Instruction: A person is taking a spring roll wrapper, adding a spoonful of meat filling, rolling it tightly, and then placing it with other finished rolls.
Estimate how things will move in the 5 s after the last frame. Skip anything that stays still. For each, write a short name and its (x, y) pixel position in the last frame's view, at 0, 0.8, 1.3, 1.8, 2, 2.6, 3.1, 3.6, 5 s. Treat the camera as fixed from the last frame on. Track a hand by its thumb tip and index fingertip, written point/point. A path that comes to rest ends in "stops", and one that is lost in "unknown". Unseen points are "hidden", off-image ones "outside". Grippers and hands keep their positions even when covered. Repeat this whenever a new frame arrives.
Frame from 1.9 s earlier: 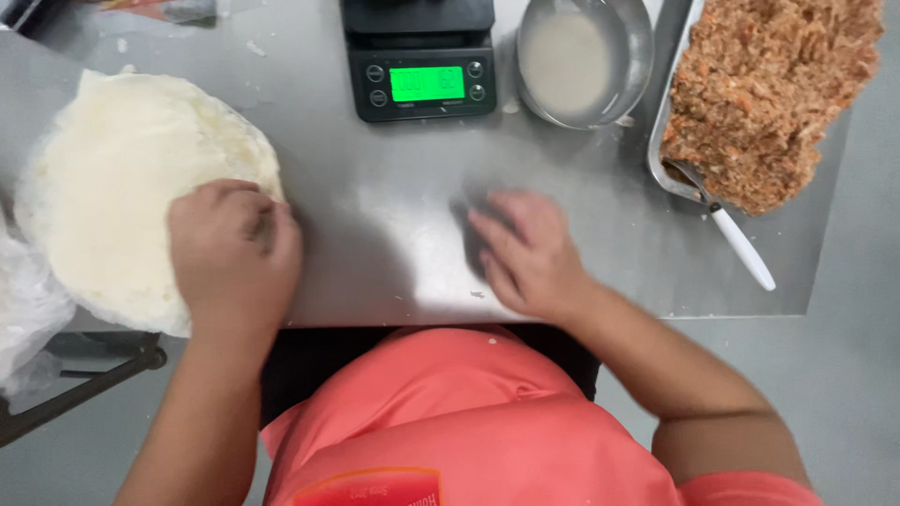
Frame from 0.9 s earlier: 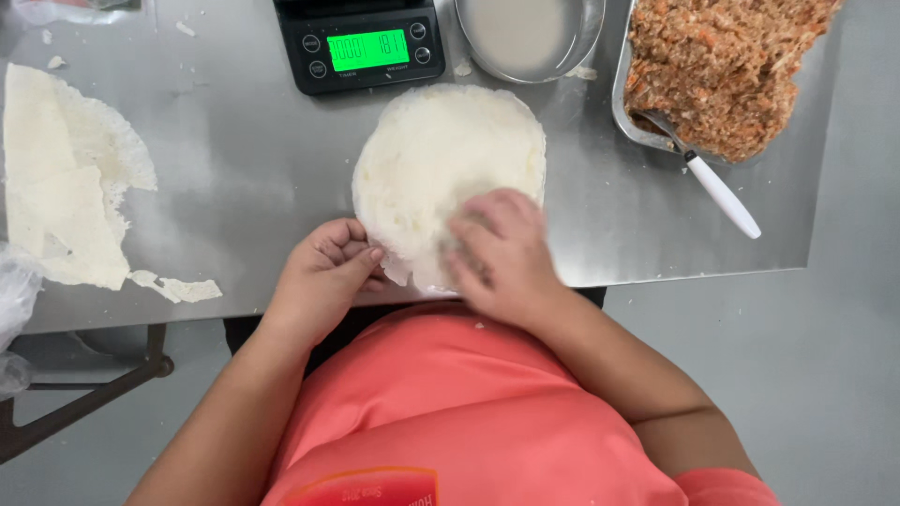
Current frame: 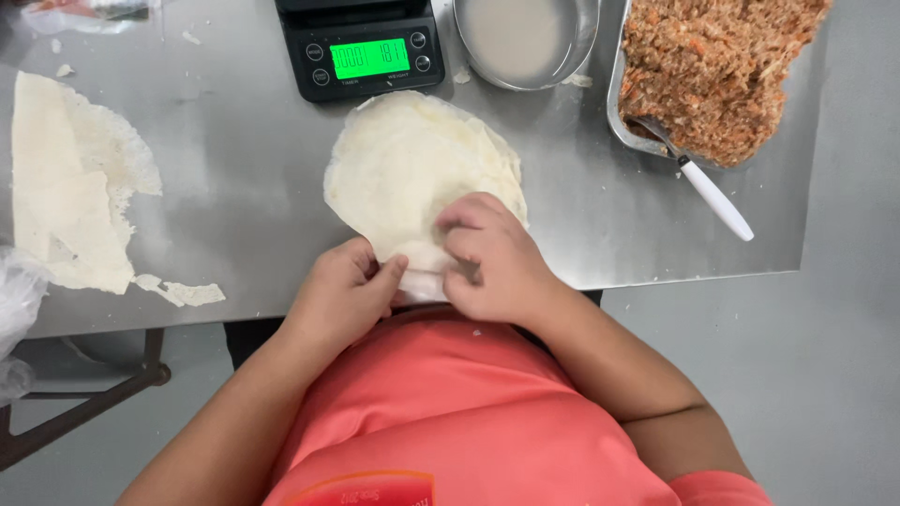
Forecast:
stack of round spring roll wrappers: (425, 190) (440, 207) (413, 214) (376, 237) (370, 243) (184, 239) (98, 220) stops
single torn spring roll wrapper: hidden hidden (469, 173) (485, 222) (479, 222) (419, 230) (400, 191) (477, 234) (469, 182)
left hand: (403, 272)/(395, 289) (381, 250)/(379, 259) (358, 232)/(367, 224) (327, 211)/(327, 228) (320, 216)/(318, 246) (171, 178)/(145, 215) (402, 324)/(430, 280) (395, 206)/(401, 192) (453, 192)/(467, 157)
right hand: (434, 280)/(447, 273) (417, 255)/(413, 226) (456, 194)/(452, 206) (498, 249)/(500, 213) (458, 269)/(434, 220) (405, 298)/(362, 265) (459, 282)/(438, 199) (575, 191)/(579, 184) (690, 201)/(711, 165)

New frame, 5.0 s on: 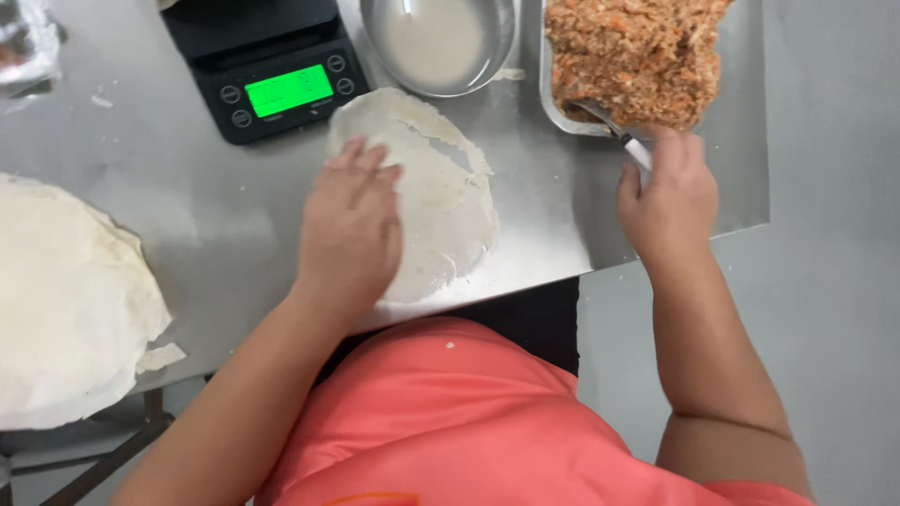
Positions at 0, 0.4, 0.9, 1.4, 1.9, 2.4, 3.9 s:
single torn spring roll wrapper: (415, 194) (399, 188) (399, 188) (399, 188) (400, 195) (383, 167) (389, 172)
white-handled metal spoon: (633, 146) (641, 135) (667, 147) (484, 248) (634, 119) (613, 143) (613, 143)
spoonful of meat filling: hidden hidden (594, 109) (401, 232) (405, 230) hidden hidden
left hand: (394, 210)/(402, 173) (467, 244)/(461, 173) (450, 293)/(447, 227) (417, 355)/(431, 320) (401, 321)/(402, 309) (409, 278)/(415, 231) (353, 259)/(356, 248)
right hand: (640, 177)/(655, 139) (654, 165)/(657, 156) (672, 166)/(687, 187) (487, 263)/(489, 247) (636, 150)/(645, 142) (428, 204)/(429, 205) (430, 243)/(433, 228)

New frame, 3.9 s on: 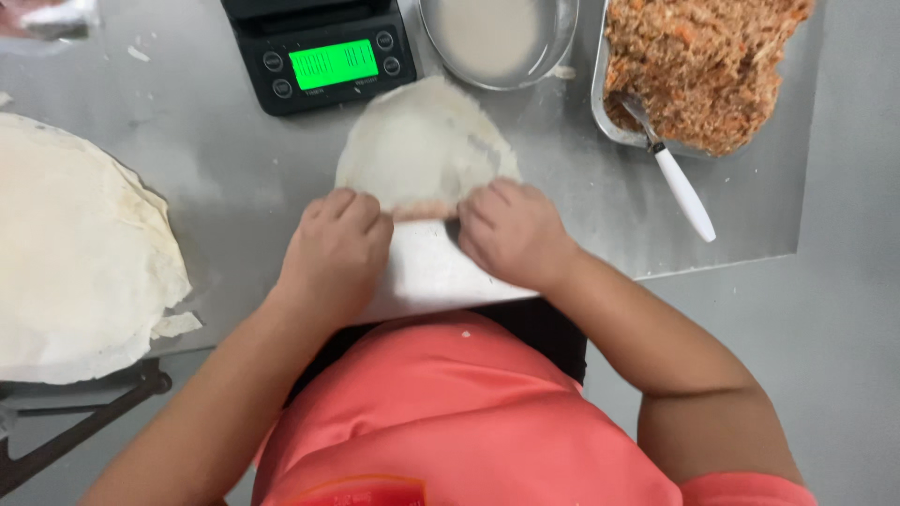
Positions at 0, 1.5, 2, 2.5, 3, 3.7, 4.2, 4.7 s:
single torn spring roll wrapper: (426, 162) (403, 195) (400, 198) (401, 198) (397, 193) (397, 196) (410, 199) (413, 198)
left hand: (379, 246)/(383, 235) (416, 296)/(430, 270) (411, 284)/(419, 261) (402, 271)/(425, 259) (419, 279)/(420, 255) (416, 278)/(420, 254) (416, 276)/(420, 253) (412, 271)/(420, 253)
right hand: (460, 239)/(463, 223) (419, 294)/(410, 275) (427, 324)/(399, 212) (457, 157)/(477, 53) (429, 310)/(389, 192) (410, 278)/(362, 169) (477, 252)/(492, 199) (471, 283)/(464, 270)

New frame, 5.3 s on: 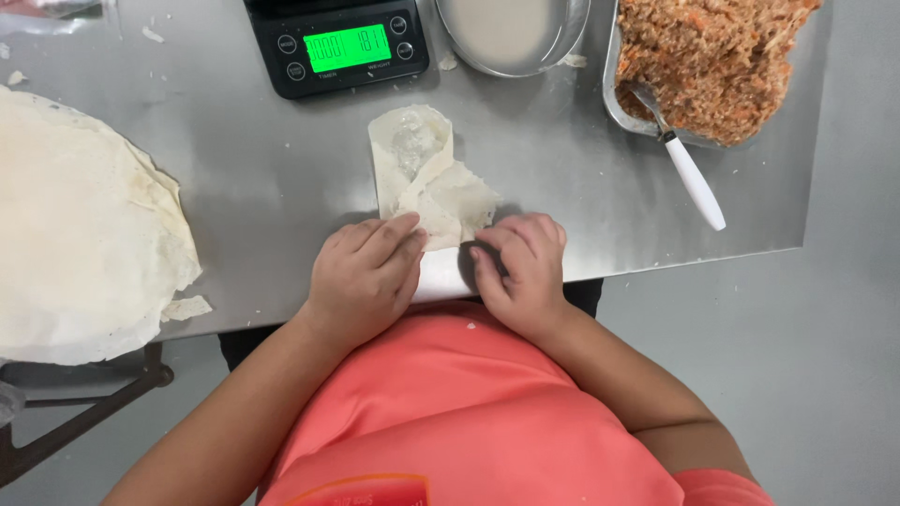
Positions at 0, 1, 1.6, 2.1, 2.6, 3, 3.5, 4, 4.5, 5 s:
single torn spring roll wrapper: (422, 183) (421, 183) (414, 179) (415, 179) (415, 177) (418, 179) (414, 175) (413, 168) stops
left hand: (421, 260)/(425, 243) (418, 253)/(420, 240) (419, 265)/(429, 244) (427, 269)/(438, 241) (432, 270)/(438, 238) (426, 269)/(439, 236) (411, 243)/(413, 235) (402, 233)/(411, 215) (407, 215)/(400, 208) (406, 228)/(401, 220)
right hand: (473, 259)/(478, 240) (467, 239)/(474, 248) (442, 296)/(434, 236) (468, 290)/(440, 224) (440, 272)/(418, 157) (455, 264)/(451, 229) (447, 229)/(442, 226) (448, 236)/(445, 210) (460, 222)/(469, 194) (453, 221)/(451, 197)

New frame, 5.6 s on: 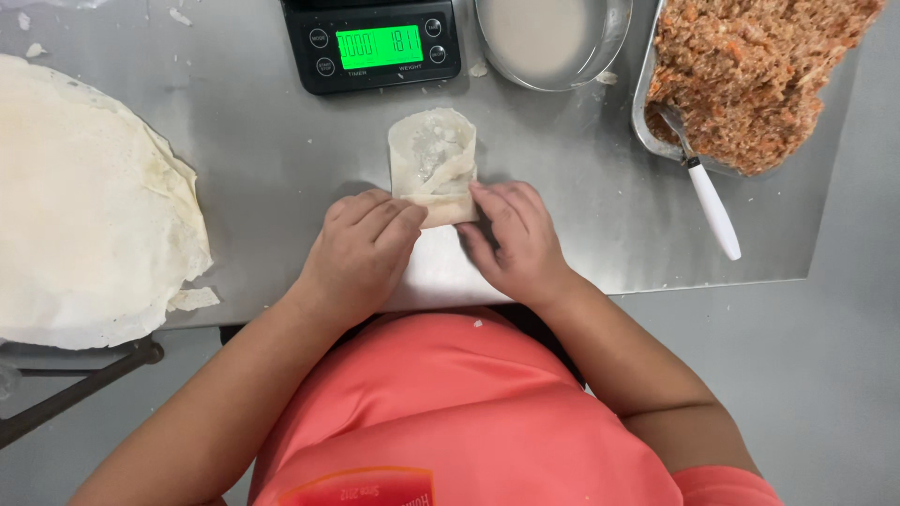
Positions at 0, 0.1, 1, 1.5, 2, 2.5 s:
single torn spring roll wrapper: (433, 174) (433, 173) (434, 175) (428, 150) (434, 163) (434, 148)
left hand: (420, 231)/(425, 218) (420, 231)/(425, 220) (417, 235)/(426, 221) (428, 210)/(430, 195) (419, 211)/(426, 194) (416, 164)/(410, 162)
right hand: (461, 232)/(471, 197) (461, 232)/(468, 204) (464, 239)/(465, 211) (459, 212)/(449, 187) (451, 234)/(452, 166) (460, 154)/(458, 146)

